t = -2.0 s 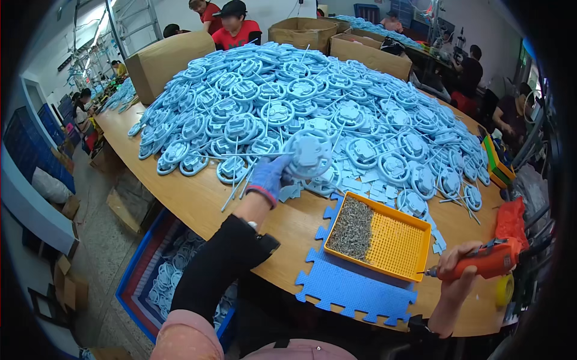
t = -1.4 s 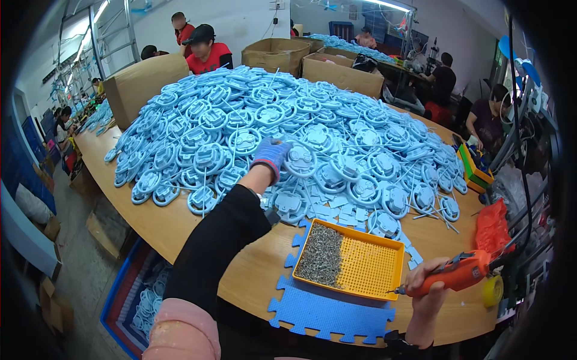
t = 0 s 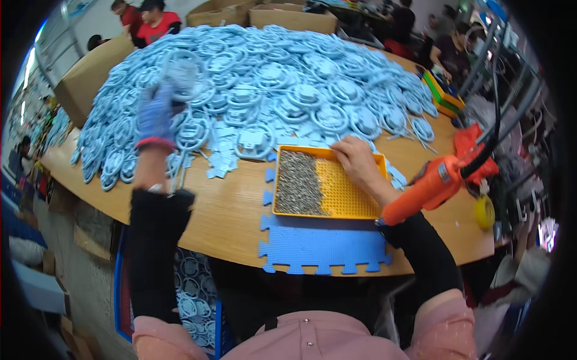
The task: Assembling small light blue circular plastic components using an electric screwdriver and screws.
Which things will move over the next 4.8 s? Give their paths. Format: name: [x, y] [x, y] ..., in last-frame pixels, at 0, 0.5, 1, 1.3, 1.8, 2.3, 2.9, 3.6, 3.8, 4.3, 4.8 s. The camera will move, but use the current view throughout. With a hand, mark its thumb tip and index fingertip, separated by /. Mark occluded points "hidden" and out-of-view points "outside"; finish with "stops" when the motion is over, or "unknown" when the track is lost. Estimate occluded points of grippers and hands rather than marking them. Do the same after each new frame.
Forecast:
orange electric screwdriver: [426, 190] [424, 193] [419, 164] [406, 141] [405, 142] [404, 143] [407, 209] [392, 212] [420, 174] [407, 146] [404, 145]
light blue plastic wheel: [183, 76] [302, 256] [315, 244] [315, 244] [315, 244] [315, 244] [318, 242] [314, 242] [278, 261] hidden hidden
light blue plastic wheel: [254, 142] [254, 142] [254, 142] [257, 143] [257, 146] [252, 189] [246, 201] [246, 201] [246, 201] [243, 195] [241, 211]
left hand: [169, 81]/[171, 83] [309, 280]/[312, 273] [269, 189]/[266, 161] [258, 147]/[263, 122] [256, 147]/[267, 119] [269, 220]/[268, 191] [333, 253]/[326, 213] [328, 257]/[326, 218] [291, 273]/[278, 238] [237, 211]/[234, 171] [247, 223]/[241, 180]
right hand: [336, 151]/[335, 149] [422, 214]/[394, 165] [415, 177]/[393, 137] [390, 139]/[378, 133] [387, 138]/[381, 137] [393, 141]/[381, 139] [424, 235]/[369, 208] [371, 249]/[345, 218] [423, 194]/[386, 170] [401, 144]/[383, 141] [398, 143]/[380, 144]

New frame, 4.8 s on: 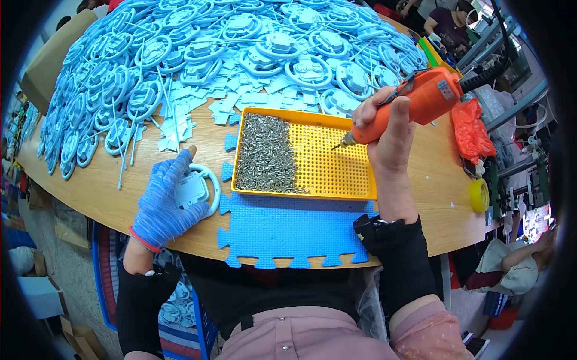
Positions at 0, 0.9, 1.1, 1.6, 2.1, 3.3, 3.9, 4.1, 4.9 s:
orange electric screwdriver: [409, 106] [358, 250] [354, 267] [364, 249] [461, 171] [465, 161] [414, 112] [405, 106] [395, 101]
light blue plastic wheel: [193, 191] [259, 240] [256, 240] [235, 251] hidden hidden hidden hidden hidden
light blue plastic wheel: hidden hidden hidden hidden hidden [235, 35] [266, 241] [276, 234] [286, 232]
left hand: [204, 204]/[192, 150] [294, 243]/[260, 199] [295, 245]/[264, 201] [275, 247]/[245, 212] [211, 183]/[192, 143] [232, 73]/[252, 37] [222, 247]/[230, 225] [237, 245]/[248, 223] [294, 252]/[277, 203]
right hand: [407, 101]/[378, 101] [382, 320]/[303, 229] [365, 339]/[295, 249] [392, 303]/[310, 231] [474, 210]/[415, 163] [470, 189]/[427, 150] [414, 116]/[376, 102] [405, 105]/[371, 96] [393, 98]/[365, 94]

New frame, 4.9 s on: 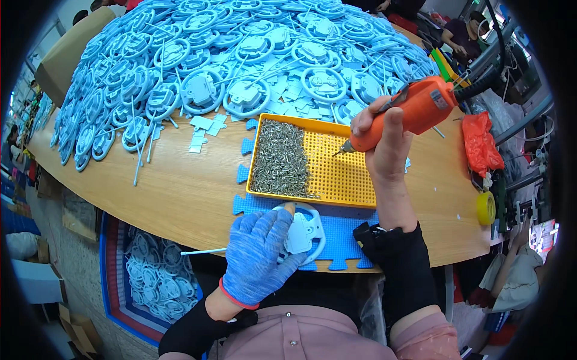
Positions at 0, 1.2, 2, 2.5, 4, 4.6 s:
orange electric screwdriver: [404, 113] [379, 188] [403, 101] [394, 98] [325, 269] [447, 244]
light blue plastic wheel: [296, 233] [281, 249] hidden hidden hidden hidden
light blue plastic wheel: [200, 90] [200, 90] [206, 92] [181, 119] [287, 257] [207, 279]
left hand: [302, 254]/[289, 205] [301, 255]/[285, 218] [206, 103]/[209, 71] [186, 123]/[178, 73] [303, 268]/[295, 224] [223, 291]/[189, 261]
right hand: [401, 110]/[376, 106] [384, 224]/[334, 186] [396, 101]/[368, 99] [375, 97]/[365, 99] [278, 329]/[269, 249] [440, 296]/[367, 230]

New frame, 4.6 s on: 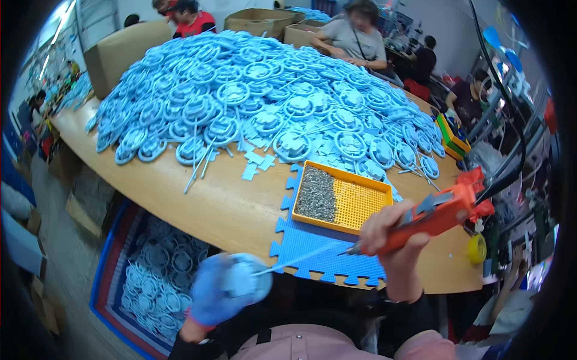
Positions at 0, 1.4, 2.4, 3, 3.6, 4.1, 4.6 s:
orange electric screwdriver: [422, 220] [428, 187] [419, 176] [415, 164] [407, 163] [413, 164] [395, 217]
light blue plastic wheel: [267, 121] [265, 119] [305, 253] [323, 254] [323, 255] [326, 254] [328, 251]
left hand: [256, 292]/[236, 259] [263, 113]/[262, 110] [291, 276]/[293, 249] [325, 266]/[329, 228] [327, 268]/[327, 226] [333, 268]/[330, 227] [338, 262]/[328, 232]
right hand: [423, 242]/[380, 222] [425, 195]/[405, 184] [403, 178]/[399, 168] [405, 161]/[397, 155] [399, 159]/[391, 160] [414, 159]/[401, 153] [407, 232]/[372, 207]

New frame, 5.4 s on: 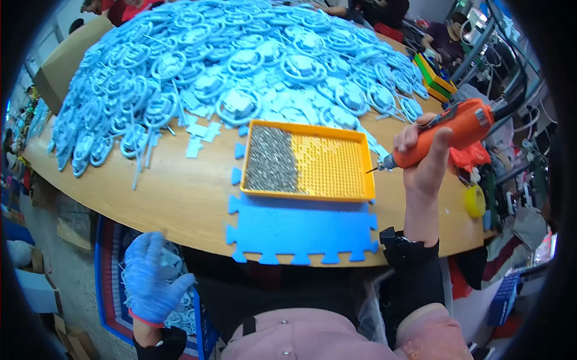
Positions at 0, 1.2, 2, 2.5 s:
orange electric screwdriver: [442, 134] [403, 101] [390, 184] [371, 195]
light blue plastic wheel: [239, 104] [246, 209] [309, 231] [309, 235]
left hand: [187, 272]/[164, 232] [236, 234]/[211, 162] [318, 242]/[310, 187] [322, 246]/[316, 197]
right hand: [452, 139]/[421, 121] [391, 97]/[380, 98] [403, 228]/[337, 179] [336, 241]/[316, 191]

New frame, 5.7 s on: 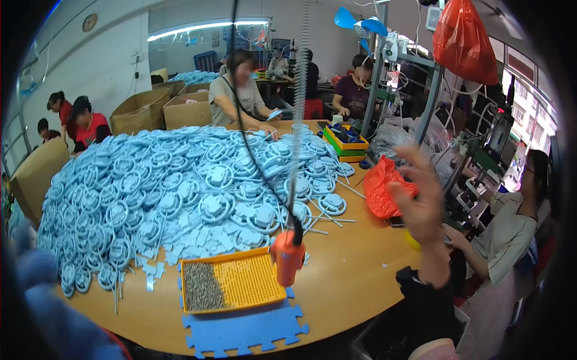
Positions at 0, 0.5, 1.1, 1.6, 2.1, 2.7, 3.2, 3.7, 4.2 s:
light blue plastic wheel: hidden [309, 181] [309, 181] [309, 181] [335, 219] [400, 314] [226, 331] [237, 330] [225, 326]
right hand: [391, 190]/[401, 163] [323, 156]/[335, 147] [309, 160]/[317, 153] [318, 190]/[320, 175] [340, 231]/[345, 213] [428, 283]/[430, 272] [245, 337]/[233, 331] [361, 343]/[362, 337] outside

